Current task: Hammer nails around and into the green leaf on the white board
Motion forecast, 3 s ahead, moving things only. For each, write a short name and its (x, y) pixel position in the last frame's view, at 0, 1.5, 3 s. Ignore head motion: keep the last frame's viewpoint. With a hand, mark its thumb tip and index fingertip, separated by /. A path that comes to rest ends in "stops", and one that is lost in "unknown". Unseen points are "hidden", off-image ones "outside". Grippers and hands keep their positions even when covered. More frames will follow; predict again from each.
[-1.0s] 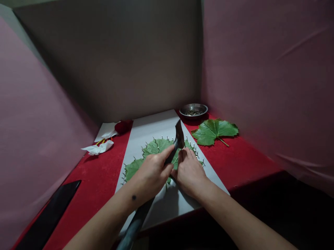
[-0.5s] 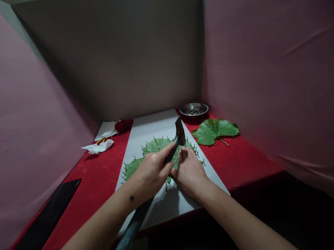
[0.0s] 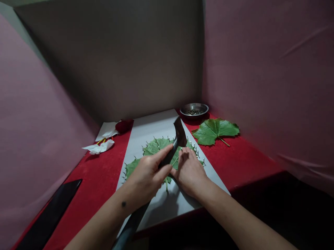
hammer with dark handle: (166, 160) (170, 149) (92, 192)
left hand: (172, 164)/(173, 145) (176, 150)/(179, 135) (98, 203)/(92, 185)
right hand: (168, 168)/(179, 152) (185, 151)/(185, 148) (172, 160)/(174, 151)

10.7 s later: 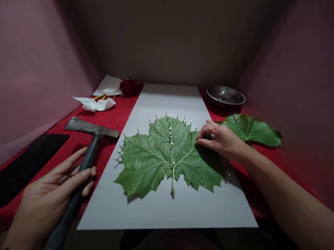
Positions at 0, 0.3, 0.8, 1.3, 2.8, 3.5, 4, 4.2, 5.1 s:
hammer with dark handle: (88, 160) (88, 161) (88, 161) hidden (190, 150) (192, 151) (196, 153) (192, 143) (170, 158)
right hand: (197, 140)/(200, 143) (196, 142)/(200, 145) (195, 144)/(201, 146) (196, 143)/(199, 145) (198, 144)/(197, 145) (198, 144)/(196, 144) (198, 144)/(195, 144) (199, 143)/(194, 143) (206, 142)/(198, 138)

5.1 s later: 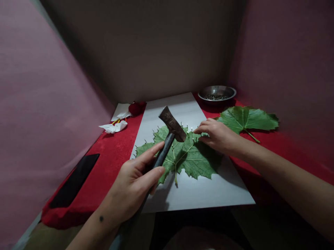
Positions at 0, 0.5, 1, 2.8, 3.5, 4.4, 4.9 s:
hammer with dark handle: (163, 153) (179, 151) (183, 151) hidden (106, 168) (181, 141) (179, 136)
left hand: (167, 164)/(165, 143) (182, 160)/(181, 139) (188, 161)/(184, 141) unknown
right hand: (200, 138)/(193, 136) (204, 135)/(199, 136) (206, 131)/(200, 133) (229, 125)/(226, 124) (229, 144)/(231, 148) (207, 131)/(201, 128) (207, 128)/(200, 130)

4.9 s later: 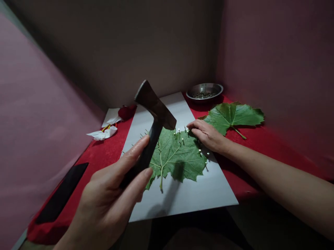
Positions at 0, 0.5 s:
hammer with dark handle: (150, 144) (99, 166)
left hand: (153, 173)/(147, 136) (107, 183)/(89, 159)
right hand: (192, 129)/(186, 131) (219, 145)/(216, 146)

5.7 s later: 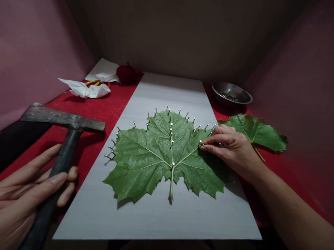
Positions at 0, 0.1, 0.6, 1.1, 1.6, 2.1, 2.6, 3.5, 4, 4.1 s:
hammer with dark handle: hidden hidden hidden hidden (200, 164) (217, 163) (216, 149) (208, 158) (198, 162) (199, 158)
right hand: (200, 146)/(201, 147) (200, 146)/(201, 147) (200, 145)/(203, 149) (199, 145)/(201, 149) (199, 145)/(200, 150) (200, 145)/(200, 149) (201, 146)/(199, 148) (200, 146)/(198, 148) (214, 147)/(211, 150) (218, 156)/(212, 159)

